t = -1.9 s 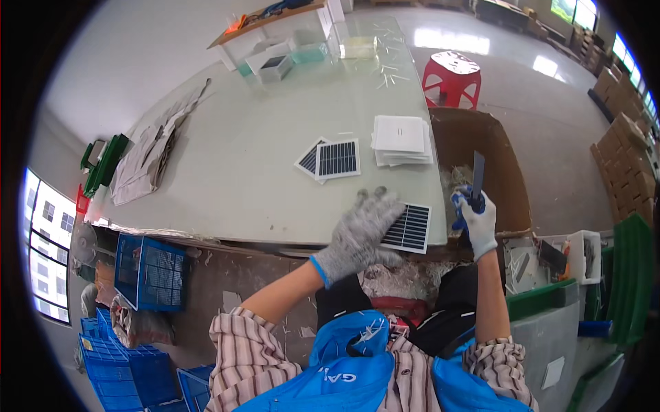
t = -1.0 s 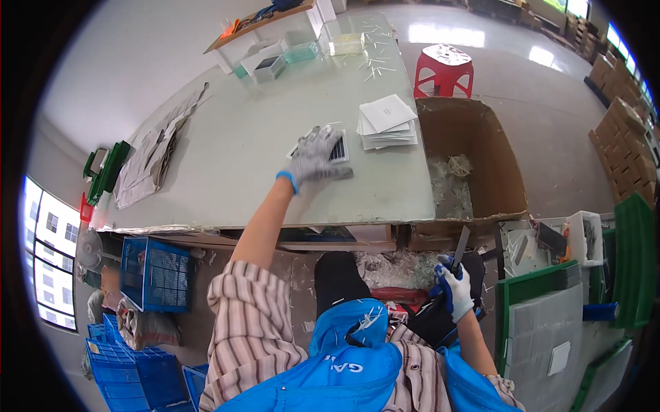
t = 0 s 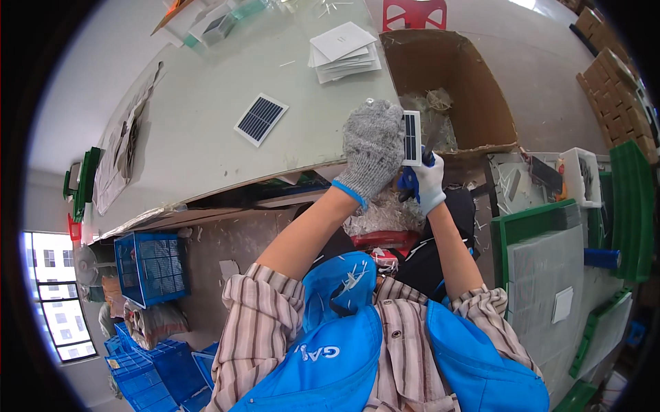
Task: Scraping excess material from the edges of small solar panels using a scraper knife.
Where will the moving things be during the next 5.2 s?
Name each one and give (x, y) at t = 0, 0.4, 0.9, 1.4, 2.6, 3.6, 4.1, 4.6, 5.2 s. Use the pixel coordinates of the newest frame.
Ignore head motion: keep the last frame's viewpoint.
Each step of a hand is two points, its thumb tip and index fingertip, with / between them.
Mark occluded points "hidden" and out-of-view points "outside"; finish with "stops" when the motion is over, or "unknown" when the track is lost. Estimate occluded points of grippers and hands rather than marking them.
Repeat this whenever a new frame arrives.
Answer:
black-handled scraper knife: (427, 157) (426, 170) (417, 175) hidden (424, 106) (425, 145) (425, 167) (444, 167) (471, 167)
small white-edged solar panel: (402, 138) (413, 139) (411, 137) (404, 137) (409, 146) (422, 146) (410, 148) (415, 144) (406, 150)
left hand: (399, 125)/(396, 112) (406, 128)/(406, 115) (404, 127)/(399, 106) (397, 138)/(385, 106) (415, 140)/(408, 115) (422, 140)/(417, 115) (408, 136)/(408, 119) (409, 140)/(402, 113) (406, 141)/(404, 128)
right hand: (405, 154)/(407, 157) (403, 168)/(400, 171) (400, 164)/(416, 151) (406, 160)/(403, 156) (418, 131)/(403, 127) (414, 128)/(398, 118) (401, 168)/(399, 171) (409, 155)/(412, 145) (443, 170)/(440, 162)

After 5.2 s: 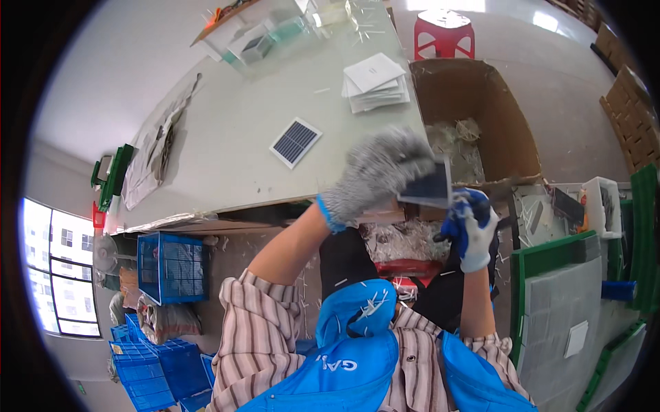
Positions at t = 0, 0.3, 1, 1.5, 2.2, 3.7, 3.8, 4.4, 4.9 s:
black-handled scraper knife: (489, 199) (492, 200) (453, 187) hidden hidden hidden (451, 138) (445, 213) (447, 128)
small white-edged solar panel: (425, 182) (368, 69) (371, 73) stops
small white-edged solar panel: (295, 142) (295, 142) (429, 163) (436, 166) (430, 164) (438, 176) (436, 176) (431, 173) (441, 177)
left hand: (426, 174)/(424, 160) (375, 77)/(373, 68) (428, 155)/(424, 135) (428, 153)/(430, 139) (425, 151)/(427, 136) (435, 164)/(434, 141) (435, 166)/(429, 142) (426, 162)/(430, 145) (439, 167)/(433, 146)
right hand: (462, 202)/(459, 193) (464, 207)/(460, 201) (434, 182)/(433, 180) (417, 214)/(416, 211) (423, 164)/(436, 157) (443, 151)/(423, 144) (446, 162)/(428, 157) (413, 232)/(420, 216) (443, 157)/(429, 150)

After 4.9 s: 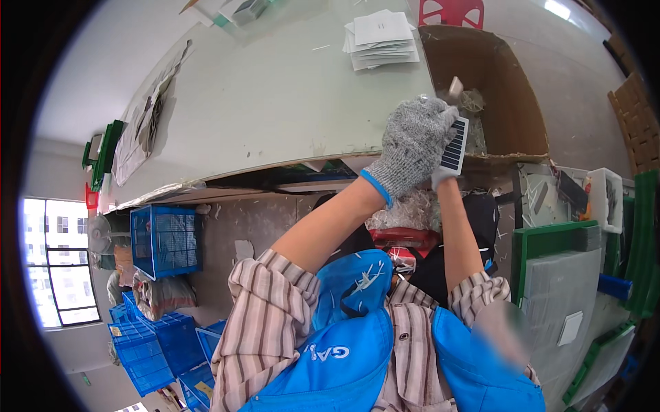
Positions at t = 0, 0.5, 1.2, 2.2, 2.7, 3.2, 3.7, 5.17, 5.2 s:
black-handled scraper knife: (455, 93) (462, 106) (471, 126) (334, 129) (319, 114) stops
small white-edged solar panel: (449, 144) (439, 141) (437, 142) (309, 28) (374, 22) hidden hidden hidden hidden
stack of white-backed solar panels: (383, 45) (383, 45) (383, 45) (383, 45) (383, 45) (406, 43) (388, 33) (387, 57) (394, 55)
left hand: (446, 133)/(440, 110) (434, 128)/(440, 112) (435, 132)/(438, 110) (295, 55)/(310, 27) (384, 40)/(377, 26) (389, 27)/(370, 33) (390, 62)/(356, 22) (396, 81)/(351, 29) (397, 81)/(350, 28)
right hand: (447, 124)/(432, 114) (419, 192)/(420, 191) (448, 135)/(445, 128) (330, 140)/(325, 113) (405, 105)/(401, 81) (411, 20)/(403, 33) (397, 49)/(419, 14) (408, 23)/(408, 19) (424, 24)/(425, 19)

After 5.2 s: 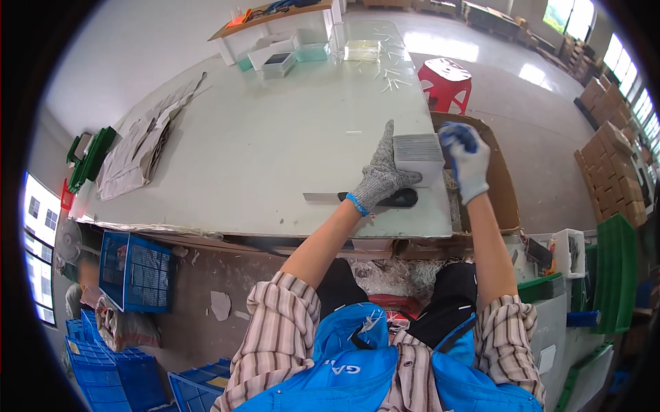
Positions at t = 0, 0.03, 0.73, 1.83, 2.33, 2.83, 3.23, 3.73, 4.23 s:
stack of white-backed solar panels: (418, 158) (425, 157) (413, 158) (443, 164) (434, 166) (430, 163) (435, 163) (431, 165) (428, 166)
left hand: (421, 178)/(391, 124) (422, 179)/(391, 123) (420, 180)/(388, 123) (428, 174)/(442, 129) (418, 192)/(410, 127) (435, 186)/(408, 130) stops
right hand: (443, 136)/(443, 131) (452, 136)/(453, 131) (448, 121)/(454, 116) (456, 157)/(448, 144) (464, 150)/(450, 137) (439, 157)/(436, 135) (455, 135)/(455, 119) (439, 154)/(433, 138) (443, 161)/(431, 146)

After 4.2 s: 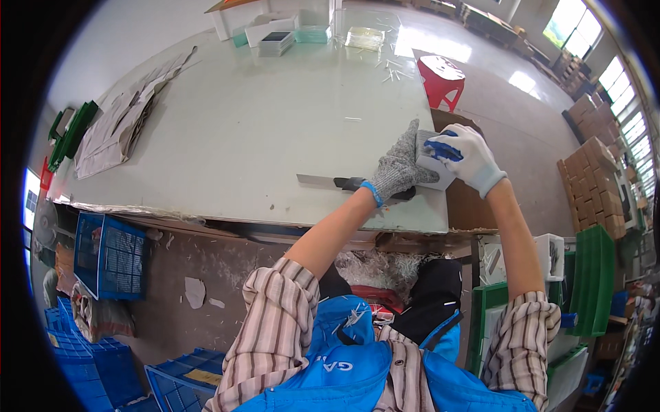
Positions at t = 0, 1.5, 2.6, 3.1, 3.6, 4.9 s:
stack of white-backed solar panels: (433, 161) (434, 160) (417, 158) (489, 208) (528, 282) (517, 292)
left hand: (435, 180)/(411, 123) (436, 180)/(405, 119) (415, 181)/(409, 142) (475, 232)/(479, 190) (523, 295)/(526, 271) (512, 306)/(512, 277)
right hand: (446, 157)/(436, 141) (473, 138)/(450, 130) (430, 181)/(427, 142) (484, 234)/(493, 193) (527, 293)/(535, 271) (521, 304)/(523, 278)

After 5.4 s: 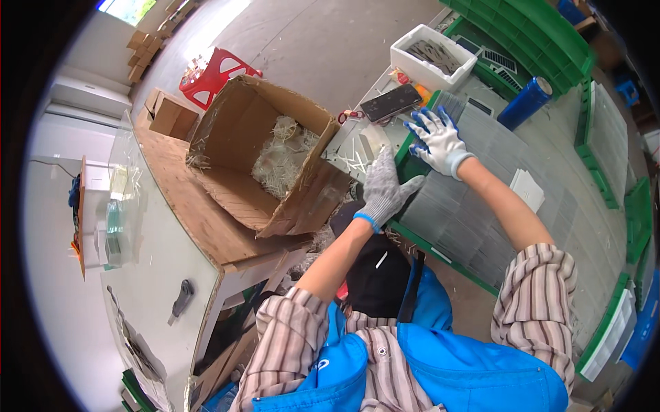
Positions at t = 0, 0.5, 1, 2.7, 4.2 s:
black-handled scraper knife: (180, 302) (180, 302) (180, 302) (180, 302) (325, 264)
stack of dark-faced solar panels: (104, 246) (104, 246) (104, 246) (127, 274) (158, 303)
left hand: (422, 181)/(388, 147) (337, 271)/(315, 247) (193, 337)/(175, 332) (125, 274)/(131, 273) (182, 281)/(160, 281)
right hand: (414, 147)/(410, 122) (424, 166)/(405, 134) (332, 93)/(317, 66) (138, 272)/(139, 269) (323, 260)/(316, 264)

